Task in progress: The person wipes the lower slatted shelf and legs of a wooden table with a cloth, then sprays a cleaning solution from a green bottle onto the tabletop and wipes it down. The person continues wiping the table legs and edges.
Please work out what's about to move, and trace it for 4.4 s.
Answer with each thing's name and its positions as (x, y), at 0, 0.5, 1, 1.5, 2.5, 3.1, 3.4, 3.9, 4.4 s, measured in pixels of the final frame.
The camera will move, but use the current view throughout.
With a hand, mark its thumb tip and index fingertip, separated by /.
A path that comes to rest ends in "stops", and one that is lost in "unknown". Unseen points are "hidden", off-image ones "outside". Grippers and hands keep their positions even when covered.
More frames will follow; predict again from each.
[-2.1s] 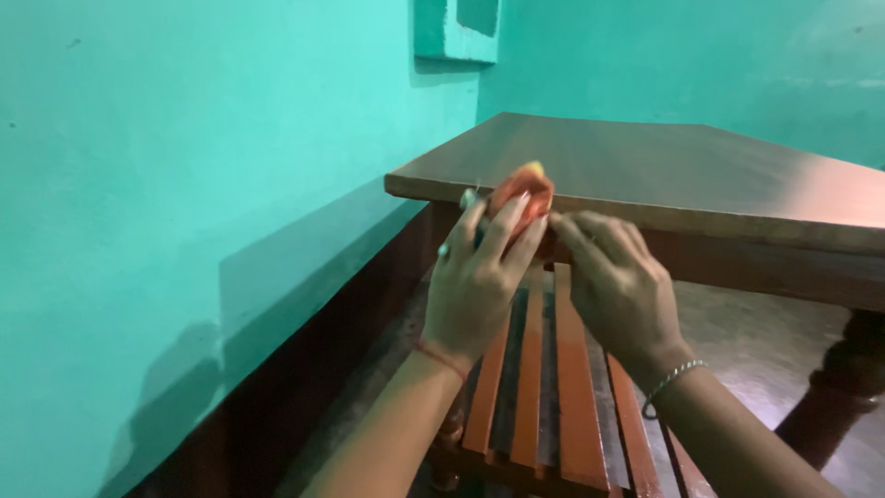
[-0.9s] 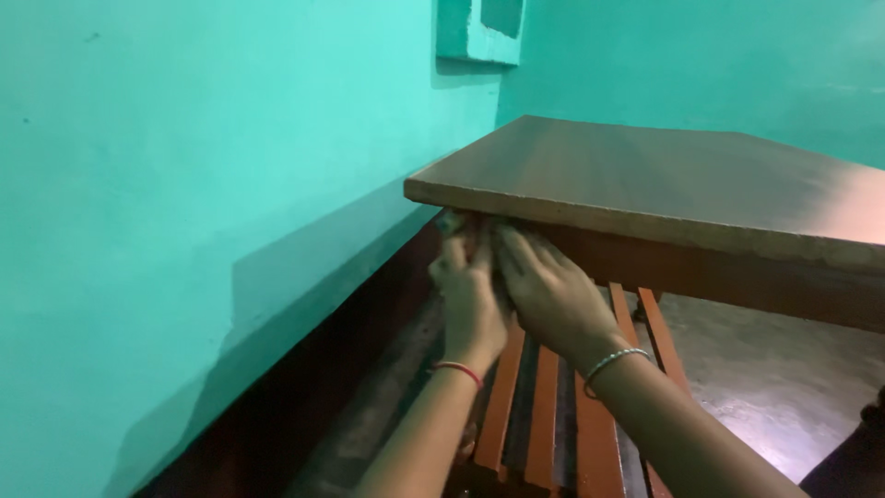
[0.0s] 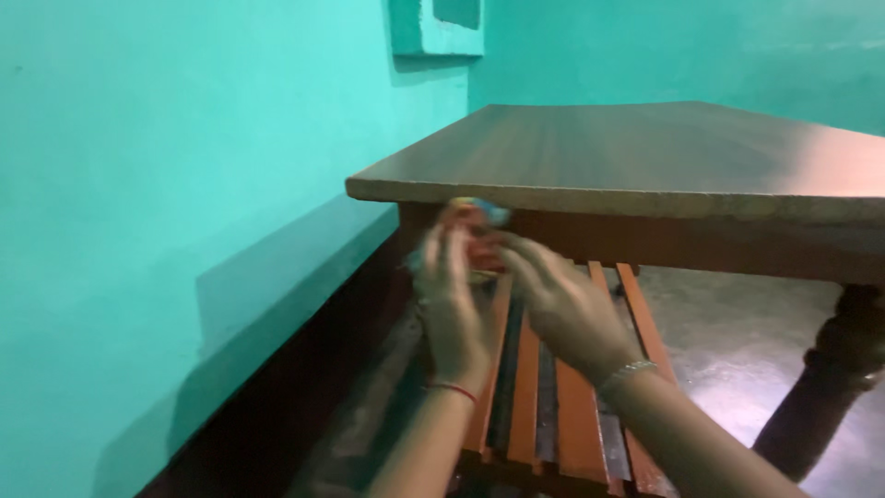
multicolored cleaning cloth: (472, 235) (551, 235) (683, 242) (763, 249) outside outside outside outside (853, 382)
left hand: (488, 270)/(476, 228) (560, 278)/(544, 224) (699, 282)/(694, 235) (773, 313)/(744, 239) outside (774, 248)/(724, 237) (760, 248)/(721, 236) (760, 249)/(716, 231) (756, 248)/(725, 232)
right hand: (523, 283)/(510, 258) (603, 279)/(582, 246) (766, 298)/(732, 268) (804, 317)/(784, 260) outside outside (863, 329)/(883, 285) (882, 388)/outside (831, 424)/(849, 365)

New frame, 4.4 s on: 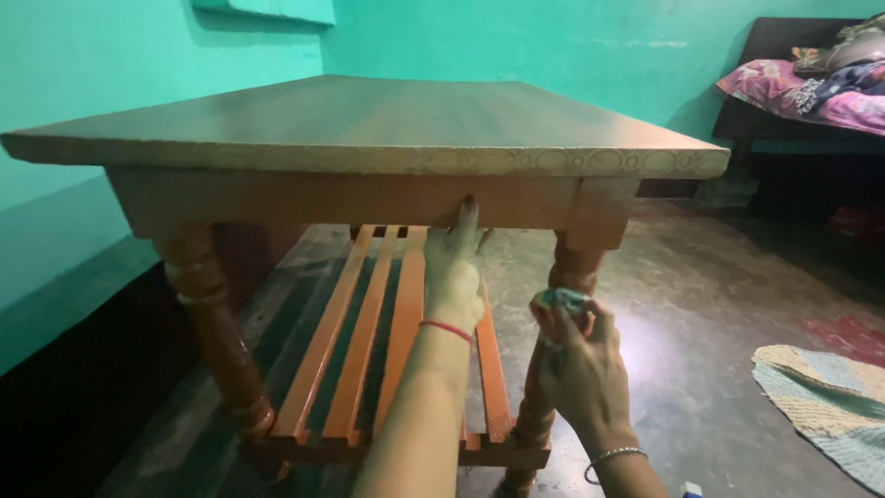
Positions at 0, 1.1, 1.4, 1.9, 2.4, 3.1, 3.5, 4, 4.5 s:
multicolored cleaning cloth: (563, 313) (588, 270) (592, 268) (595, 284) (586, 266) (587, 295) (577, 315) (548, 320) (505, 306)
left hand: (468, 204)/(464, 193) (477, 204)/(472, 189) (475, 209)/(467, 193) (476, 207)/(467, 193) (473, 203)/(463, 191) (473, 209)/(465, 198) (475, 203)/(464, 193) (547, 309)/(512, 286) (512, 310)/(499, 284)
right hand: (550, 350)/(559, 299) (536, 277)/(618, 257) (548, 260)/(578, 259) (575, 284)/(571, 251) (550, 252)/(584, 263) (557, 289)/(578, 291) (564, 310)/(581, 303) (533, 335)/(562, 310) (630, 322)/(584, 309)

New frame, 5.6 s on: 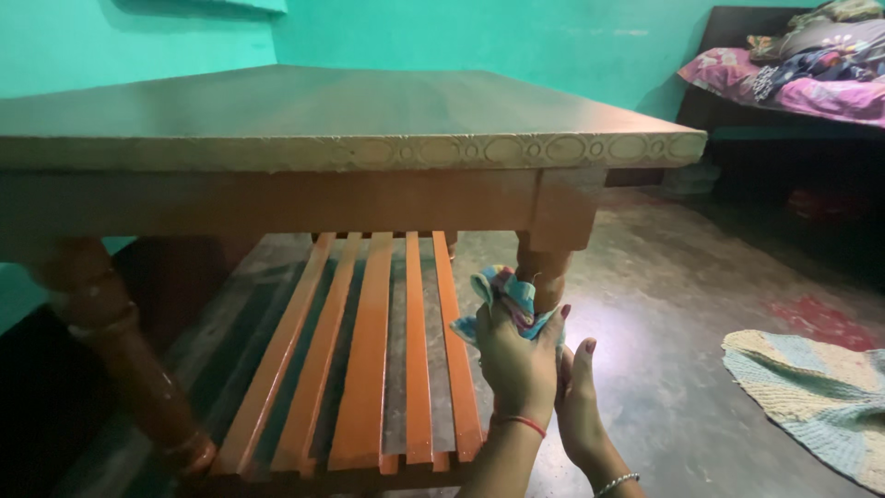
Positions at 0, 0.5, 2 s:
multicolored cleaning cloth: (509, 302) (516, 313) (585, 328)
left hand: (566, 309)/(513, 279) (538, 318)/(522, 304) (600, 349)/(597, 318)
right hand: (591, 340)/(533, 330) (590, 340)/(555, 320) (616, 341)/(557, 322)

